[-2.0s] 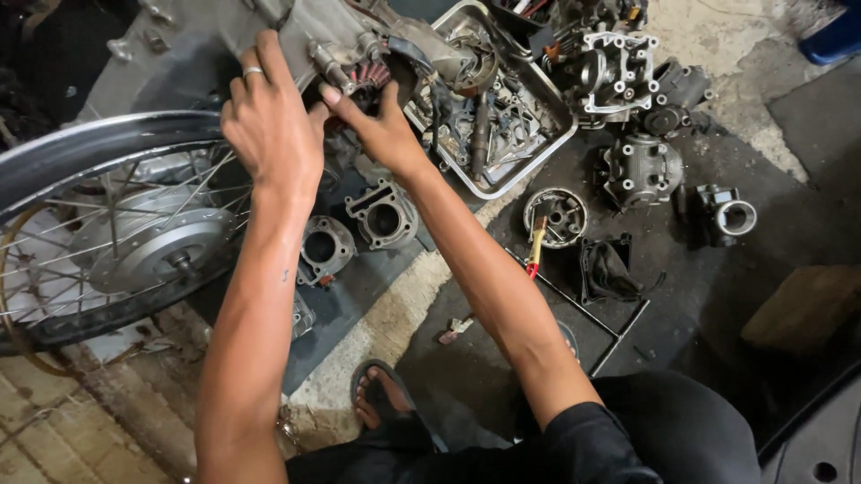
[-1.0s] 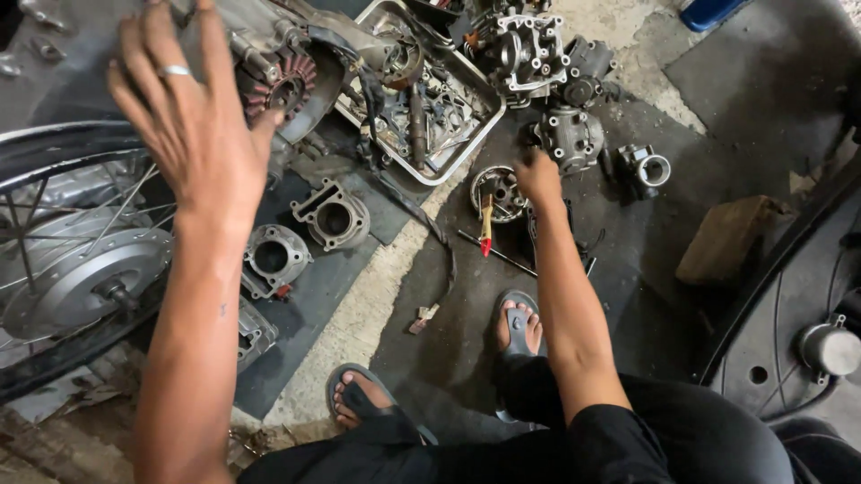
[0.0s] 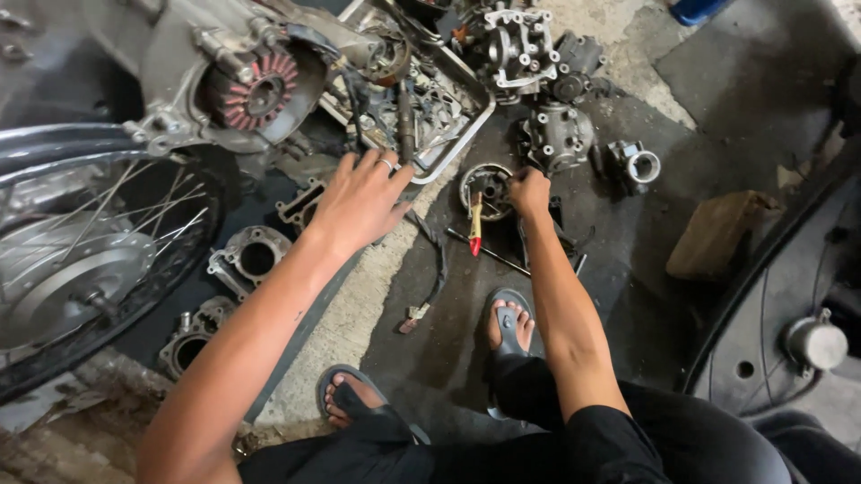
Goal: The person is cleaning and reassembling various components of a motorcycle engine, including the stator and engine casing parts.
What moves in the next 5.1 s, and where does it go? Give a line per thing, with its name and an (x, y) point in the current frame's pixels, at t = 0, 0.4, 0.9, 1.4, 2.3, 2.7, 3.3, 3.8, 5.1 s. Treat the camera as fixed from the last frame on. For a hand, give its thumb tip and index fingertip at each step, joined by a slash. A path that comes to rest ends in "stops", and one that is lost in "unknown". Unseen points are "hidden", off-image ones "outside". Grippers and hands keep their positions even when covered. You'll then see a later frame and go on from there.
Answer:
T-handle socket wrench: (511, 265) (511, 265) (511, 265) (511, 265) (543, 279) (542, 317) (490, 213) (461, 210) (389, 194)
left hand: (401, 203)/(407, 171) (447, 150)/(439, 161) (400, 155)/(397, 154) (407, 232)/(404, 222) (397, 217)/(396, 214) (397, 204)/(396, 200) (387, 69)/(401, 72) (361, 98)/(370, 94) (299, 99)/(307, 99)
right hand: (515, 179)/(516, 177) (459, 174)/(460, 157) (425, 161)/(424, 138) (561, 284)/(569, 281) (598, 293)/(589, 286) (635, 281)/(631, 258) (617, 213)/(619, 203) (592, 216)/(597, 204) (456, 250)/(440, 212)

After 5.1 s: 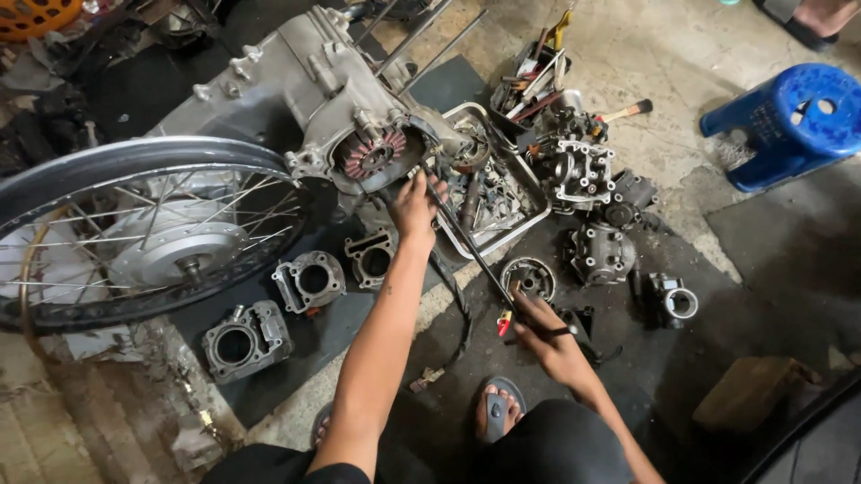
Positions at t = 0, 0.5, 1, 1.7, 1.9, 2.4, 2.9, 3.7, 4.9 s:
T-handle socket wrench: (482, 263) (461, 235) (459, 228) (461, 227) (460, 227) (457, 220) (471, 237) (478, 242) (477, 240)
left hand: (418, 173)/(422, 174) (411, 150)/(398, 149) (409, 148)/(401, 149) (408, 150)/(401, 151) (407, 149)/(401, 151) (418, 157)/(407, 158) (468, 211)/(479, 223) (471, 204)/(474, 218) (471, 199)/(474, 213)
right hand: (515, 329)/(510, 291) (494, 288)/(489, 256) (497, 279)/(490, 247) (502, 275)/(493, 244) (501, 276)/(490, 244) (493, 265)/(483, 239) (508, 254)/(498, 245) (533, 298)/(527, 254) (514, 330)/(491, 318)

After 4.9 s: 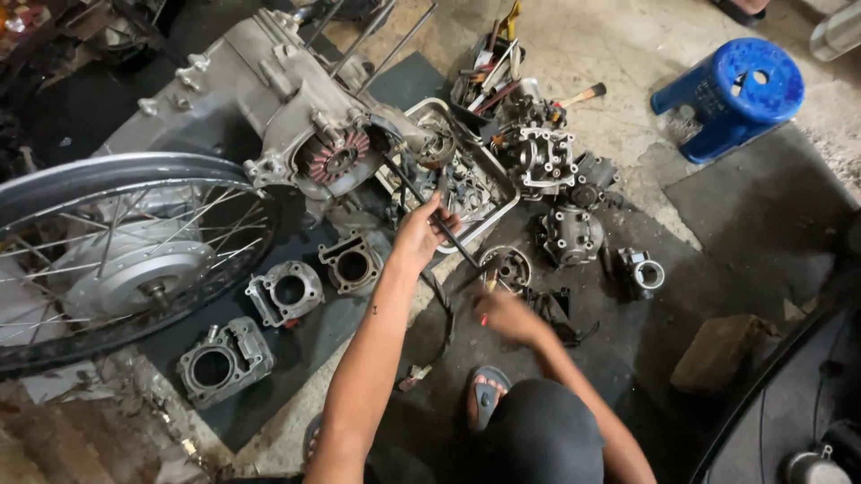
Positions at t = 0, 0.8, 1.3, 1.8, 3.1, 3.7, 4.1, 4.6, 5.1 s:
T-handle socket wrench: (447, 231) (443, 238) (445, 235) (443, 230) (459, 250) (526, 262) (572, 266) (565, 271) (568, 276)
small brush with red-tipped wooden handle: (490, 286) (490, 286) (490, 286) (490, 286) (490, 286) (490, 286) (490, 286) (490, 286) (494, 303)
left hand: (436, 190)/(440, 205) (434, 193)/(437, 204) (431, 191)/(434, 203) (429, 187)/(431, 197) (443, 218)/(443, 224) (532, 266)/(520, 260) (477, 272)/(476, 267) (482, 277)/(482, 267) (498, 283)/(486, 274)
right hand: (490, 316)/(467, 307) (473, 328)/(458, 322) (468, 331)/(448, 317) (499, 288)/(491, 259) (498, 298)/(503, 276) (539, 318)/(537, 306) (589, 322)/(579, 313) (587, 327)/(579, 319) (584, 326)/(576, 320)

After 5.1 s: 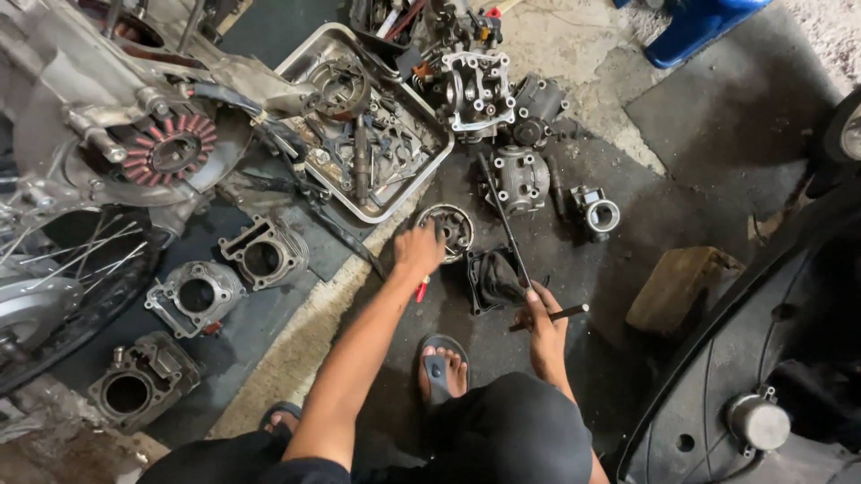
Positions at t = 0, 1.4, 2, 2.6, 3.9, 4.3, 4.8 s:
T-handle socket wrench: (510, 234) (519, 237) (529, 237) (527, 237) (525, 236) (525, 236) (527, 242)
small brush with red-tipped wooden handle: (424, 282) (452, 269) stops
left hand: (443, 237)/(432, 226) (430, 219)/(426, 220) (427, 227)/(424, 218) (427, 223)/(430, 218) stops
right hand: (528, 293)/(523, 281) (536, 294)/(533, 284) (545, 296)/(540, 285) stops

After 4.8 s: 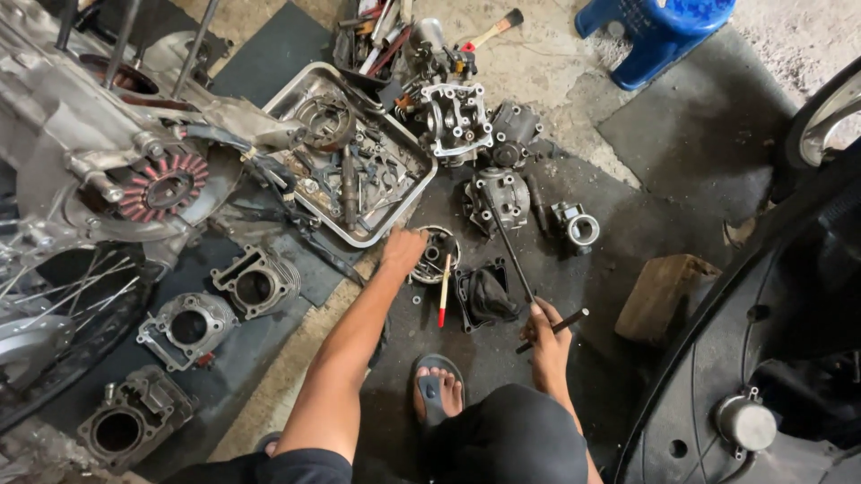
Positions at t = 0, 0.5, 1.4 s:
T-handle socket wrench: (514, 255) (513, 253) (393, 284)
left hand: (412, 240)/(417, 237) (391, 204)/(381, 197) (284, 217)/(292, 200)
right hand: (535, 308)/(530, 302) (541, 312)/(536, 302) (467, 333)/(451, 321)

